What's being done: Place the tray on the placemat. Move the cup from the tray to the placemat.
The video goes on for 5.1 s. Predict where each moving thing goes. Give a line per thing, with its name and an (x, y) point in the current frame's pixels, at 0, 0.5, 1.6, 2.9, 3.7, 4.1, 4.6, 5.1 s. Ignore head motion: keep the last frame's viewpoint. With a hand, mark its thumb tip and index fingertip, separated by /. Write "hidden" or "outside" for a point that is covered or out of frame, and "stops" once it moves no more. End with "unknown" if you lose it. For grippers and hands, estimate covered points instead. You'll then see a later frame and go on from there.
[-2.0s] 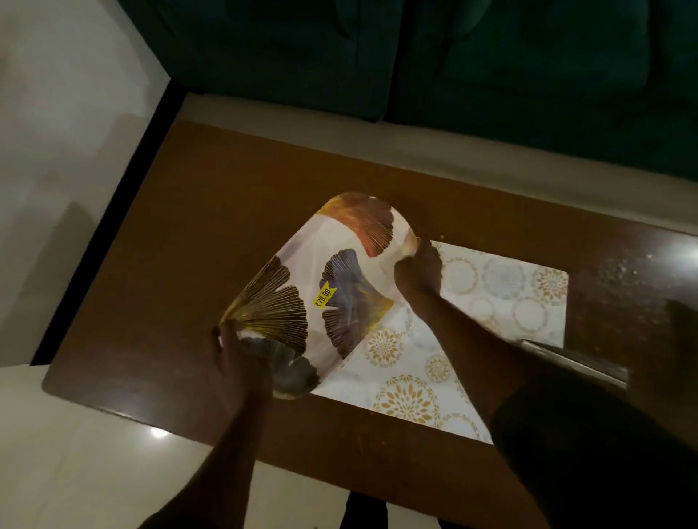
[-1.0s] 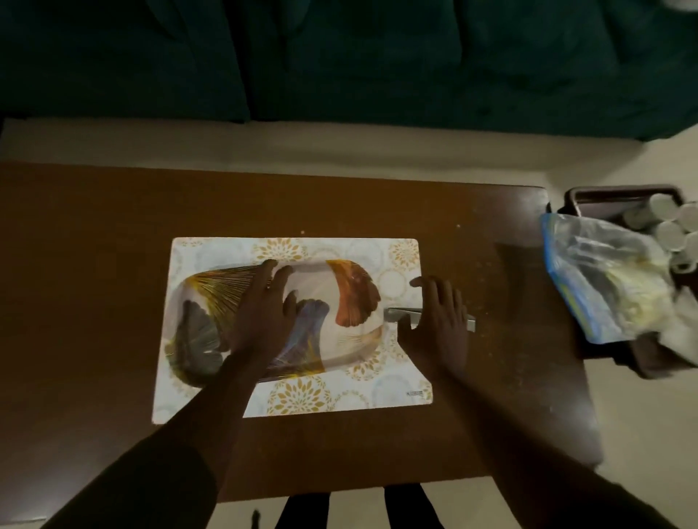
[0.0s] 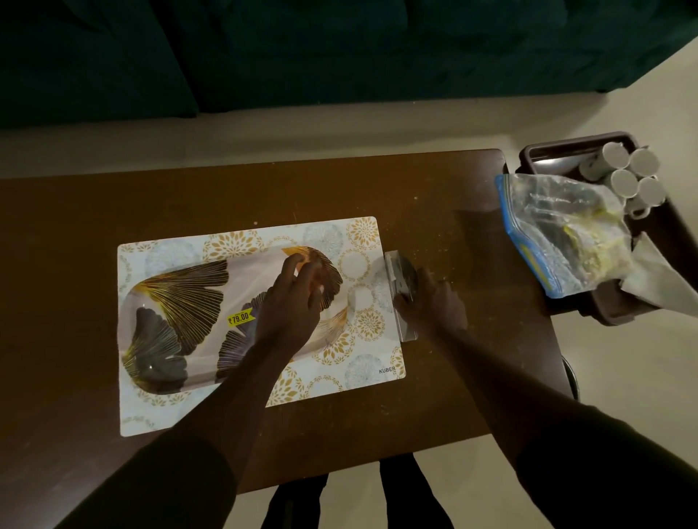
leaf-patterned serving tray: (234, 320) (245, 310) stops
white cup: (622, 183) (622, 183) (622, 183) (603, 160) (204, 281) (199, 286) (199, 294) (210, 284)
white cup: (649, 193) (649, 193) (649, 193) (674, 149) (287, 236) (238, 274) (244, 280) (255, 283)
left hand: (318, 286)/(315, 266) (326, 282)/(321, 264) (627, 206)/(620, 176) (626, 168)/(603, 138) (226, 277)/(204, 269) (222, 285)/(196, 271) (203, 316)/(190, 268) (220, 304)/(189, 260)
right hand: (395, 292)/(415, 275) (420, 268)/(443, 255) outside (651, 156)/(680, 141) (283, 266)/(277, 217) (239, 301)/(230, 261) (268, 294)/(228, 261) (245, 303)/(274, 272)

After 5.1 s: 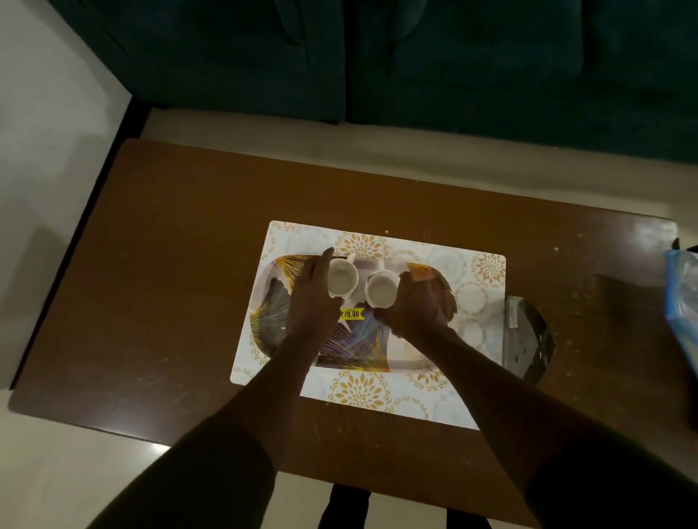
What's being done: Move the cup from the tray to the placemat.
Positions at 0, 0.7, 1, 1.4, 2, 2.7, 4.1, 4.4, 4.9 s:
white cup: outside outside outside outside outside outside (446, 210) (309, 313) (318, 329)
white cup: outside outside outside outside outside outside (537, 247) (408, 316) (379, 331)
left hand: (344, 298)/(331, 252) (350, 292)/(331, 259) (352, 306)/(320, 248) (415, 240)/(390, 199) outside outside (467, 235)/(437, 186) (335, 328)/(294, 290) (347, 334)/(302, 311)
right hand: (367, 305)/(398, 284) (356, 294)/(386, 271) (354, 295)/(397, 261) (511, 211)/(537, 193) outside outside (540, 281)/(533, 224) (410, 339)/(409, 291) (358, 346)/(389, 316)

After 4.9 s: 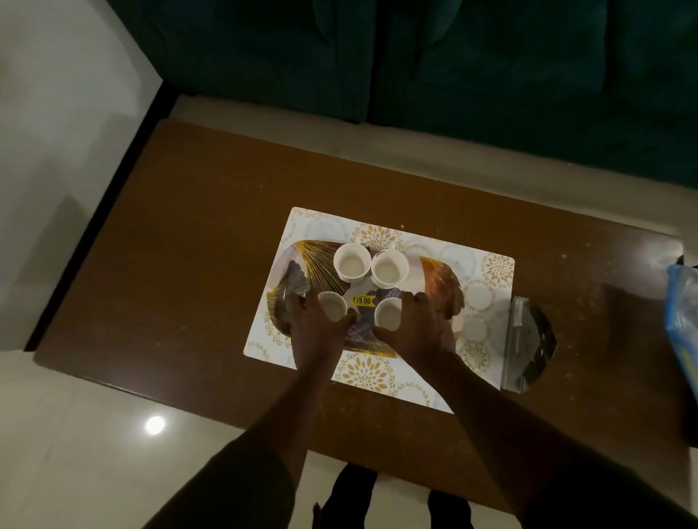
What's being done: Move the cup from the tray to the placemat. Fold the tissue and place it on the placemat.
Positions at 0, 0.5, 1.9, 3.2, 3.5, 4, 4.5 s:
white cup: (389, 315) (385, 313) (373, 303) hidden hidden (372, 303) (372, 303)
left hand: (359, 315)/(318, 290) (336, 336)/(327, 295) (333, 288)/(311, 269) outside outside outside outside
right hand: (368, 327)/(400, 302) (386, 324)/(404, 290) (397, 288)/(423, 276) outside outside outside outside

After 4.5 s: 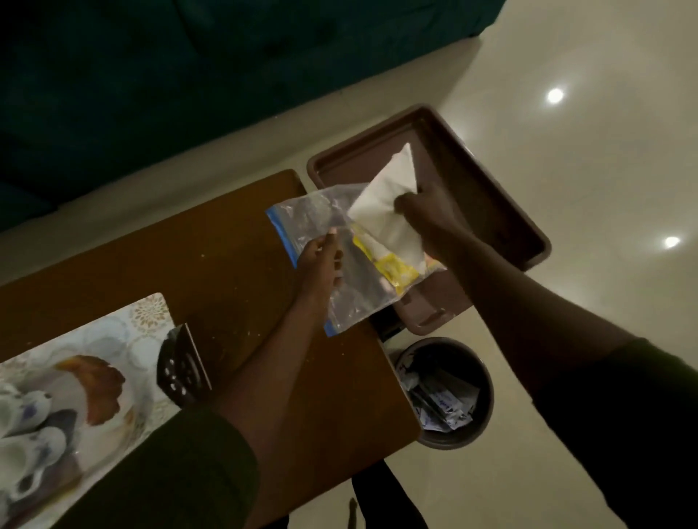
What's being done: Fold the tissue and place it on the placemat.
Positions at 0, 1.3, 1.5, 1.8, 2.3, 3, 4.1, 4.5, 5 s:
white folded tissues: (390, 207) (143, 302) (125, 319) (139, 330) (156, 366) (159, 368) (153, 381) (159, 388) (167, 390)
left hand: (331, 230)/(339, 239) (83, 279)/(98, 281) (91, 276)/(88, 270) (116, 286)/(98, 258) (146, 343)/(140, 322) (163, 366)/(149, 322) (158, 353)/(147, 325) (153, 356)/(148, 331) (145, 354)/(141, 332)
right hand: (399, 203)/(398, 193) (168, 295)/(174, 288) (136, 310)/(147, 302) (140, 310)/(152, 309) (160, 346)/(178, 326) (154, 365)/(169, 330) (153, 374)/(155, 352) (167, 386)/(170, 363) (139, 378)/(167, 356)

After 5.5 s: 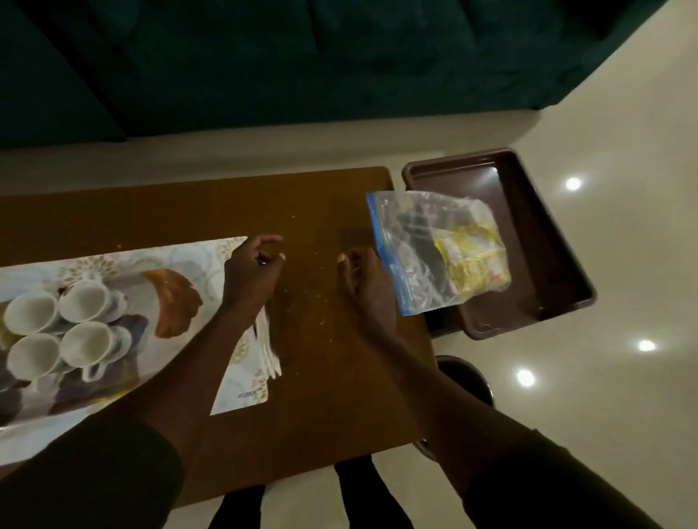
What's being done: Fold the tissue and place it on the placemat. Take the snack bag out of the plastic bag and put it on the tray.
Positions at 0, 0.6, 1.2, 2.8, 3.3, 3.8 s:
clear zip bag with blue seal: (436, 251) (442, 248) (471, 230) (410, 230) (411, 243) (408, 234)
yellow snack packet: (471, 259) (471, 259) (495, 247) (390, 254) (379, 255) (369, 256)
left hand: (282, 254)/(282, 237) (402, 260)/(382, 244) (451, 234)/(453, 235) (402, 219)/(411, 211) (407, 229)/(422, 220) (382, 225)/(377, 218)
right hand: (342, 255)/(345, 260) (464, 265)/(471, 250) (478, 227)/(478, 230) (412, 207)/(407, 215) unknown

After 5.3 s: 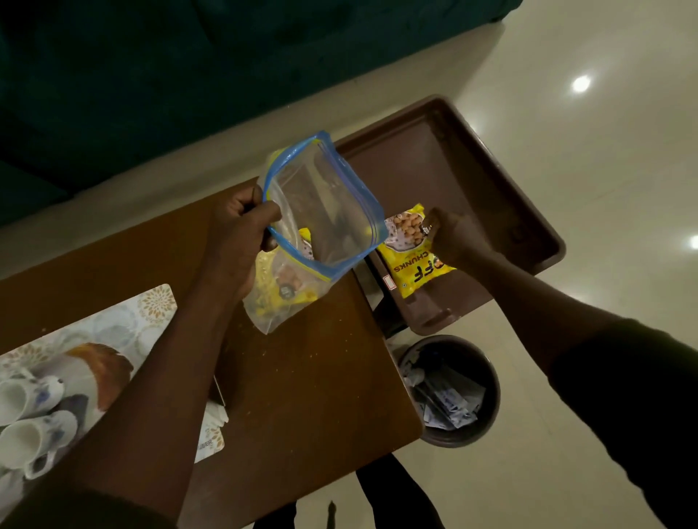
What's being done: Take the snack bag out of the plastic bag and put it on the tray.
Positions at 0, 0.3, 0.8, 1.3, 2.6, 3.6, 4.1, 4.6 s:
clear zip bag with blue seal: (308, 235) (311, 235) (308, 236) (290, 247) (331, 252) (296, 232) (281, 319) (273, 340)
yellow snack packet: (284, 278) (288, 278) (287, 284) (312, 255) (463, 237) (448, 232) stops
left hand: (279, 214)/(263, 220) (280, 219)/(276, 213) (282, 230)/(275, 230) (266, 235)/(253, 241) (310, 233)/(301, 241) (274, 215)/(258, 233) (209, 279)/(209, 253) (211, 289)/(211, 281)
right hand: (443, 235)/(427, 223) (413, 176)/(402, 174) (300, 251)/(309, 258) (292, 234)/(297, 236) (446, 213)/(447, 209) (287, 269)/(329, 221) (316, 253)/(311, 247) (319, 298)/(320, 286)

